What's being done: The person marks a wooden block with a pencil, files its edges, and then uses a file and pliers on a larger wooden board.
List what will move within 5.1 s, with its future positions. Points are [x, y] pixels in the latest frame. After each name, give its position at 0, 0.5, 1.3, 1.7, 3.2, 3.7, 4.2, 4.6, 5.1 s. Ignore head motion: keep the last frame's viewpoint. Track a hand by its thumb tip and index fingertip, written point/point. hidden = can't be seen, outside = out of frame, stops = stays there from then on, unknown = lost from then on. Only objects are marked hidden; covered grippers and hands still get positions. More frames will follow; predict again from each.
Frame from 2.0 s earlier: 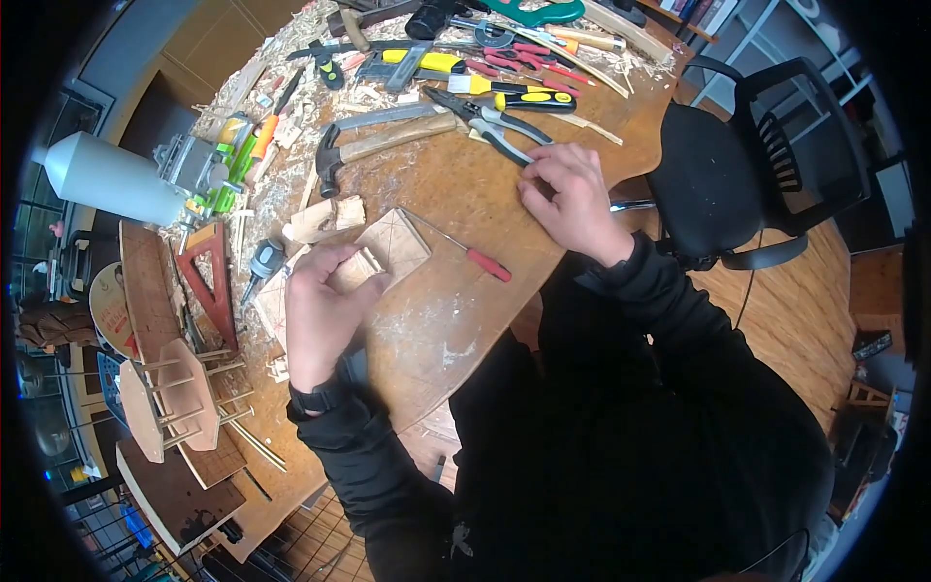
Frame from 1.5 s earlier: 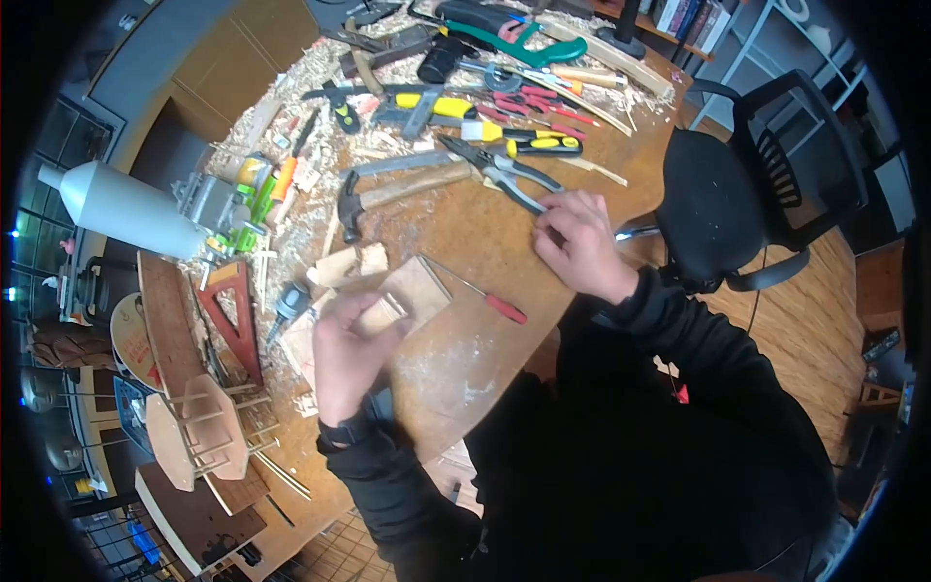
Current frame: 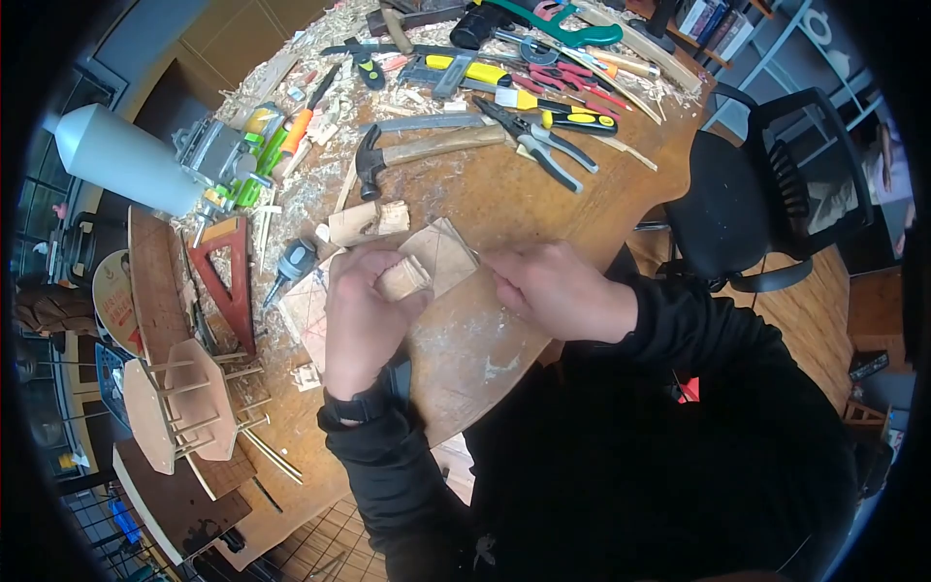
red-handled needle file: [477, 258] [475, 262] [478, 264] [464, 250] [485, 290] [498, 288] [497, 289] [445, 287] [452, 299]
rectangular wooden block: [403, 278] [402, 281] [401, 279] [398, 279] [428, 287] [429, 287] [373, 304] [382, 303] [384, 303]
long plywood board with pencil lines: [431, 262] [431, 262] [431, 262] [431, 262] [431, 262] [431, 262] [428, 298] [450, 293] [450, 293]
short plywood board with blue and red marks: [305, 304] [305, 304] [305, 304] [305, 304] [305, 304] [305, 304] [354, 269] [308, 303] [306, 302]
left hand: [419, 294]/[397, 259] [418, 299]/[395, 263] [417, 298]/[393, 262] [421, 300]/[397, 263] [441, 308]/[423, 267] [441, 309]/[425, 267] [394, 320]/[378, 286] [399, 324]/[383, 285] [402, 323]/[384, 288]
right hand: [504, 282]/[492, 262] [501, 296]/[503, 287] [499, 295]/[488, 272] [497, 293]/[487, 269] [515, 328]/[491, 296] [529, 318]/[510, 292] [532, 320]/[510, 293] [489, 326]/[465, 288] [497, 340]/[469, 304]

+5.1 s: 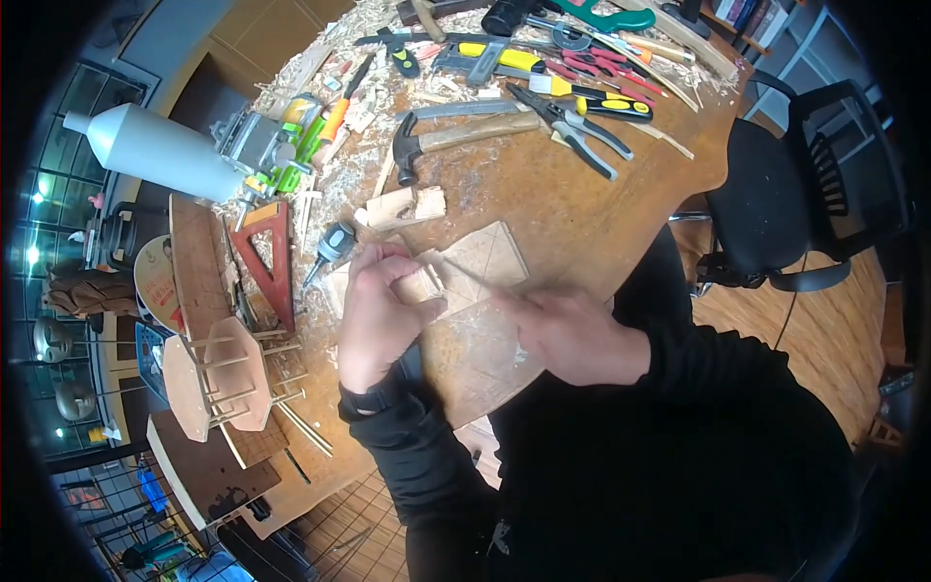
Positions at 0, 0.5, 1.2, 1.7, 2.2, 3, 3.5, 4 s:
red-handled needle file: [484, 282] [497, 276] [475, 280] [462, 272] [458, 265] [453, 262] [467, 253] [486, 248]
rectangular wooden block: [419, 285] [433, 304] [428, 311] [430, 312] [444, 298] stops
short plywood board with blue and red marks: [340, 282] [384, 269] [398, 267] stops
left hand: [435, 305]/[419, 270] [451, 322]/[436, 281] [442, 330]/[429, 285] [446, 331]/[432, 287] [455, 316]/[434, 272] [467, 319]/[439, 273] stops
right hand: [526, 324]/[500, 288] [533, 320]/[513, 289] [509, 323]/[489, 290] [497, 316]/[478, 282] [493, 316]/[473, 277] [486, 315]/[476, 288] [492, 296]/[476, 267] [517, 302]/[506, 271]

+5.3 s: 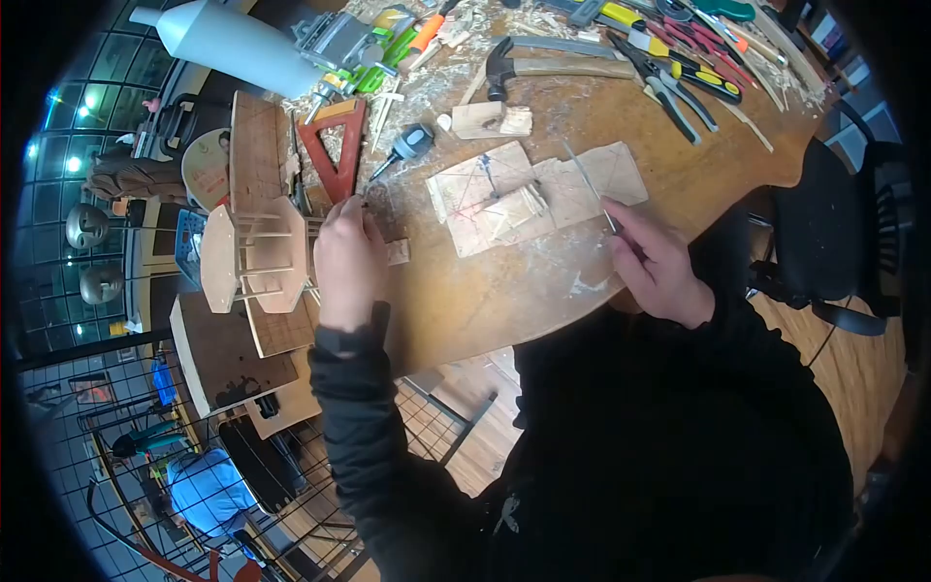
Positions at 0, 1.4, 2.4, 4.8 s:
short red pencil stub: hidden [415, 217] [465, 203] hidden
left hand: [366, 217]/[361, 210] [400, 213]/[398, 196] [453, 194]/[450, 173] unknown

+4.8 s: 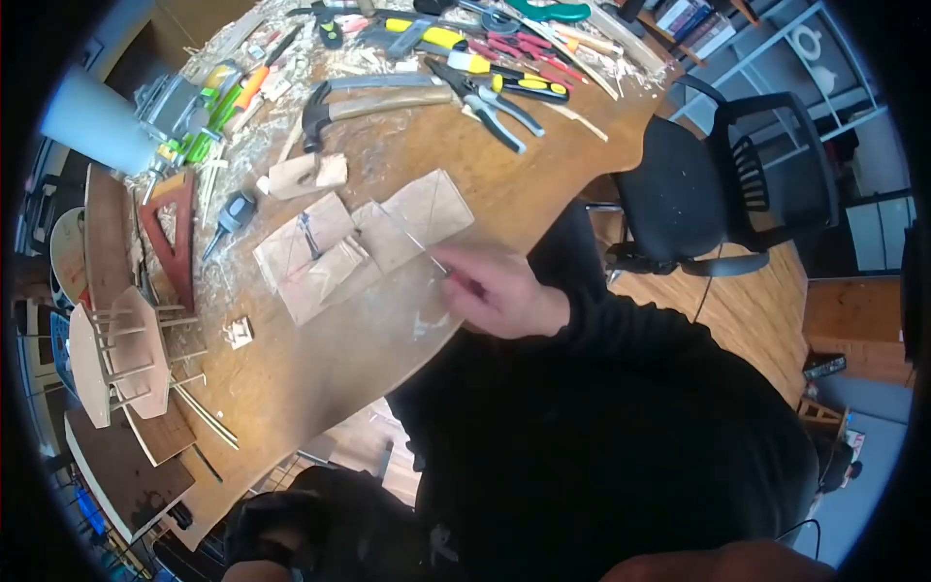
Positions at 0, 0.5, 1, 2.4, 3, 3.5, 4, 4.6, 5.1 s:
red-handled needle file: hidden [427, 252] [424, 250] [437, 246] [432, 253] [429, 253] [423, 276] [434, 263] [433, 249]
stubby grey and black screwdriver: [233, 214] [233, 214] [233, 214] [233, 214] [233, 214] [233, 214] [233, 214] [211, 218] [215, 213]

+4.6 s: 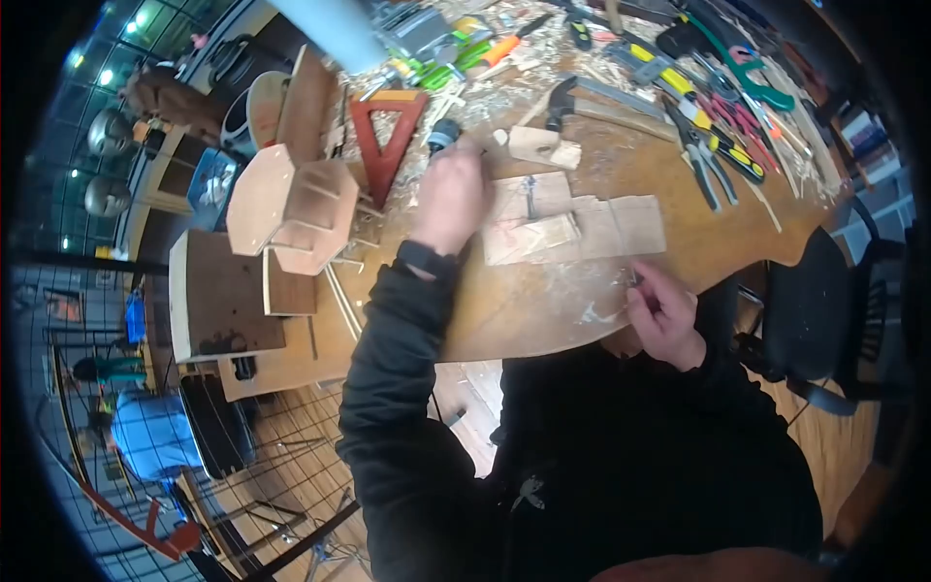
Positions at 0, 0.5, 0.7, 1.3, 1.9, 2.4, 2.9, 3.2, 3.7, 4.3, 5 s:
left hand: [477, 161]/[473, 160] [484, 191]/[488, 172] [487, 195]/[486, 179] [294, 331]/[255, 310] [271, 251]/[268, 238] [271, 330]/[251, 303] [273, 309]/[256, 275] [280, 306]/[276, 284] [258, 287]/[241, 260] [404, 276]/[386, 250] [436, 194]/[415, 179]

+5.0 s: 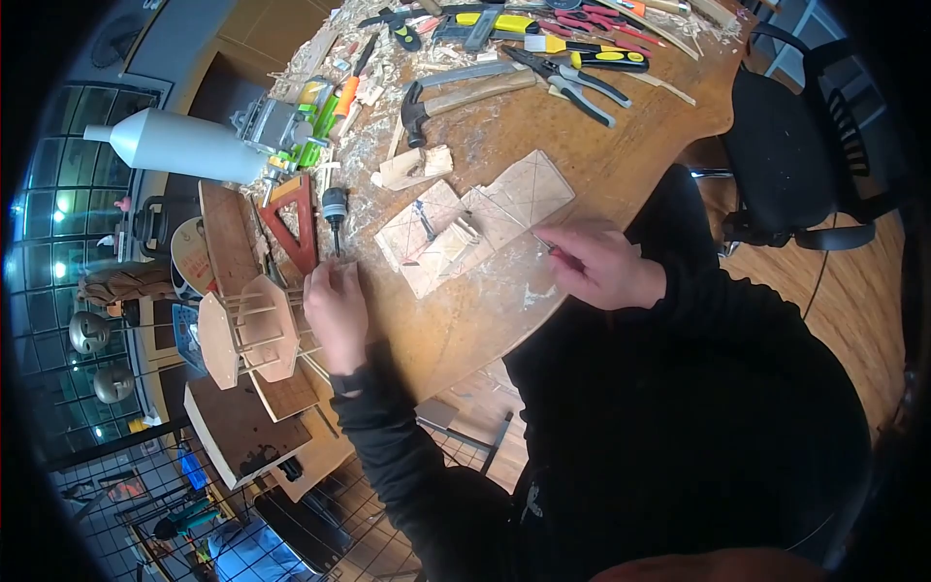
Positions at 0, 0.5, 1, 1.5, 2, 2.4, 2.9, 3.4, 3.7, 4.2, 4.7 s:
small square wood piece: [345, 269] [362, 265] [365, 263] [356, 260] [348, 257] [343, 260] [340, 262] [339, 269] stops
left hand: [351, 265]/[329, 261] [356, 263]/[356, 255] [357, 259]/[362, 255] [347, 262]/[352, 259] [332, 265]/[338, 256] [327, 268]/[332, 258] [325, 273]/[330, 268] [320, 272]/[317, 263] [326, 269]/[318, 258] [340, 267]/[328, 265] [346, 268]/[333, 263]

